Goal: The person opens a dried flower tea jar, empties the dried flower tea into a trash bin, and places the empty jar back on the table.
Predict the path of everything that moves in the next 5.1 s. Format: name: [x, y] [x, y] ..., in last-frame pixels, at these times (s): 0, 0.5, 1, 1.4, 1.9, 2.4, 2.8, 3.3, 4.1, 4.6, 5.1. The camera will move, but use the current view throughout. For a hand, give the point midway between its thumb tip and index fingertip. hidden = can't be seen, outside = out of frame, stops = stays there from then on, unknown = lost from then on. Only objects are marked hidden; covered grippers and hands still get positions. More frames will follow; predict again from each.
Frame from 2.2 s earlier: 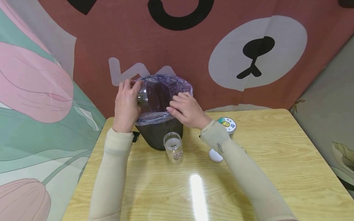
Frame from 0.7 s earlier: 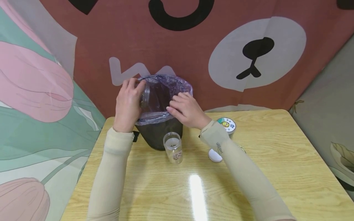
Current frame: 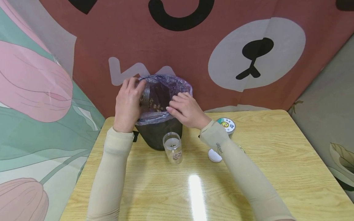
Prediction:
clear plastic jar: [141, 95] [142, 94] [143, 94] [145, 94] [146, 93] [147, 93] [147, 92] [149, 94] [150, 94] [146, 92] [142, 87]
left hand: [144, 89] [143, 88] [146, 87] [147, 88] [148, 86] [149, 85] [148, 86] [152, 89] [153, 89] [148, 89] [145, 88]

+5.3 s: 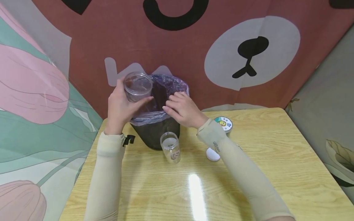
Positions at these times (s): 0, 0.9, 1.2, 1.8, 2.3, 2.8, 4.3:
clear plastic jar: [138, 87] [163, 105] [180, 115] [195, 128] [198, 136] [198, 141] [199, 146]
left hand: [140, 88] [165, 104] [182, 115] [196, 128] [199, 136] [199, 143] [197, 146]
right hand: [167, 110] [186, 104] [197, 112] [205, 125] [205, 136] [203, 142] [199, 147]

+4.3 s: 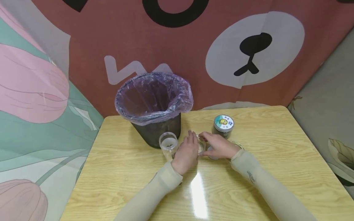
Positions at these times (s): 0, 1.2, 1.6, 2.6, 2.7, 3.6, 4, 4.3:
jar of dark dried flower tea: [222, 130] [222, 130] [222, 130] [218, 127] [214, 130] [198, 144] stops
jar lid with teal and white label: [223, 122] [223, 122] [223, 122] [222, 120] [219, 124] [203, 142] [203, 144] [203, 146]
left hand: [197, 145] [198, 143] [206, 139] [211, 130] [210, 130] [205, 141] [206, 143] [207, 144]
right hand: [200, 146] [199, 143] [209, 134] [216, 121] [213, 124] [192, 139] [192, 141] [191, 143]

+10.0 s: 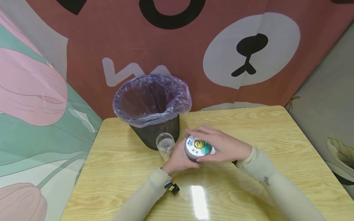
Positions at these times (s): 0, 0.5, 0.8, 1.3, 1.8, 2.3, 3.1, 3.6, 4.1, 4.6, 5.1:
jar lid with teal and white label: [199, 145] [199, 145] [199, 146] [199, 147] [204, 144] [212, 134] [223, 130] [227, 128] [226, 131] stops
right hand: [193, 146] [193, 148] [194, 149] [193, 151] [196, 148] [207, 133] [224, 130] [224, 126] [224, 128] stops

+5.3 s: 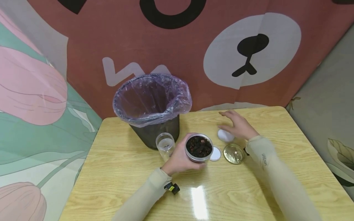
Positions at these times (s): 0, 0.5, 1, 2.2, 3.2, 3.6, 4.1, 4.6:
jar of dark dried flower tea: [199, 149] [190, 139] [149, 112] [135, 96] [138, 98] stops
left hand: [205, 150] [198, 140] [156, 110] [137, 94] [141, 99] stops
right hand: [221, 119] [190, 97] [165, 111] [165, 115] stops

